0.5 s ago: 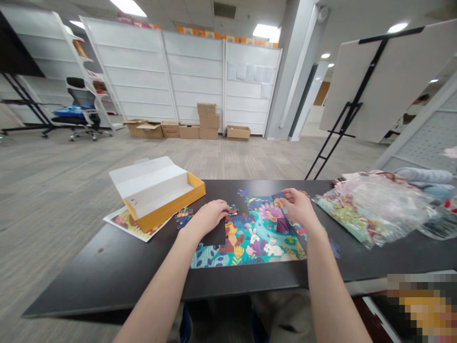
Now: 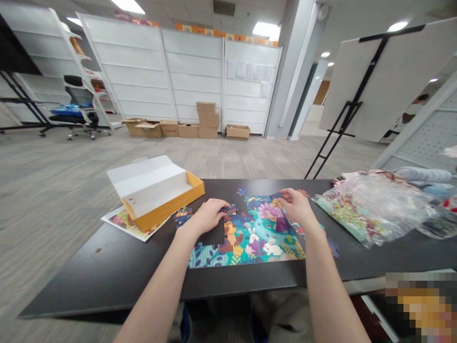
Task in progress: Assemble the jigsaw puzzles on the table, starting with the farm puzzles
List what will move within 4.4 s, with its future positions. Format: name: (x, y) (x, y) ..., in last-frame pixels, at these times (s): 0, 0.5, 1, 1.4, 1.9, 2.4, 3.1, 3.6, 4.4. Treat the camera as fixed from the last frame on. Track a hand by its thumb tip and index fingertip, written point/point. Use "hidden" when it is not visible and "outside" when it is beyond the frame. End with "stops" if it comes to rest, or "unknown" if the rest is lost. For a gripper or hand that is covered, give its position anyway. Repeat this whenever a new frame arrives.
yellow and blue puzzle piece: (276, 203) (276, 203) (275, 203) (276, 204) (273, 202) (285, 204) (307, 209) (313, 213) (313, 213)
dark blue multicolored puzzle piece: (231, 210) (222, 209) (220, 210) stops
left hand: (223, 213)/(230, 209) (216, 213)/(222, 211) (213, 213)/(221, 214) (212, 213)/(219, 214) (211, 212)/(219, 211) (185, 203)/(192, 198) (197, 225)/(196, 214) (197, 224)/(200, 213) (205, 215)/(208, 207)
right hand: (280, 200)/(278, 195) (280, 200)/(278, 196) (280, 200)/(278, 196) (279, 200)/(277, 196) (277, 200)/(276, 194) (292, 200)/(287, 195) (314, 205)/(311, 200) (318, 208)/(319, 203) (292, 223)/(298, 214)

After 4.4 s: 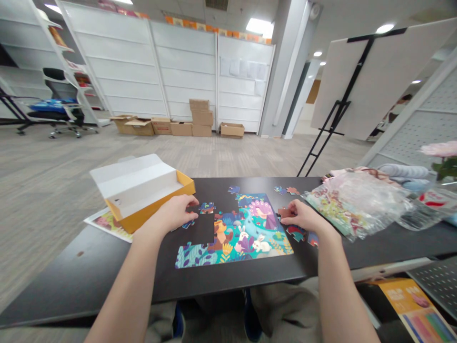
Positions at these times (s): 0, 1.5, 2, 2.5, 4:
brown puzzle piece: (285, 212) (208, 220) (209, 220) (206, 220) (205, 236)
left hand: (195, 214)/(198, 206) (206, 220)/(211, 212) (207, 220)/(211, 213) (206, 214)/(210, 211) (202, 233)/(202, 231)
right hand: (282, 220)/(288, 211) (227, 217)/(226, 218) stops

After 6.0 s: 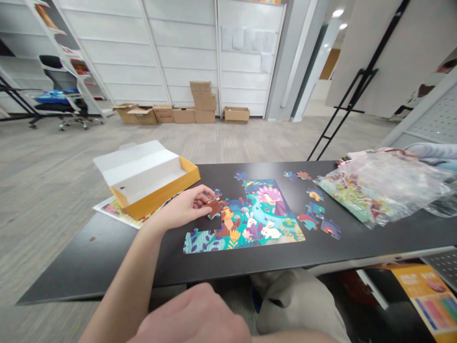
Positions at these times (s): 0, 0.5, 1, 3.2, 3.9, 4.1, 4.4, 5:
yellow and blue puzzle piece: (315, 195) (315, 195) (315, 195) (315, 195) (315, 195) (299, 190) (278, 182) (208, 205)
brown puzzle piece: (214, 208) (215, 206) (211, 216) (216, 222) stops
left hand: (214, 209)/(214, 200) (213, 206)/(211, 198) (213, 209)/(214, 209) (219, 218)/(217, 216) (209, 195)/(211, 195) (208, 198)/(212, 196) (208, 194)/(214, 193) (214, 201)/(219, 193)

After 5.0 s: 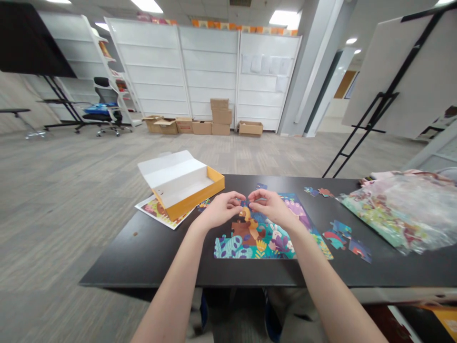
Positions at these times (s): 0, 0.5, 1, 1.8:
yellow and blue puzzle piece: (245, 212) (245, 215) (240, 208) (235, 209)
left hand: (243, 210)/(246, 203) (246, 207)/(247, 204) (238, 200)/(240, 197) (234, 199)/(238, 199)
right hand: (249, 207)/(250, 201) (250, 204)/(250, 198) (263, 202)/(262, 201) (265, 205)/(262, 209)

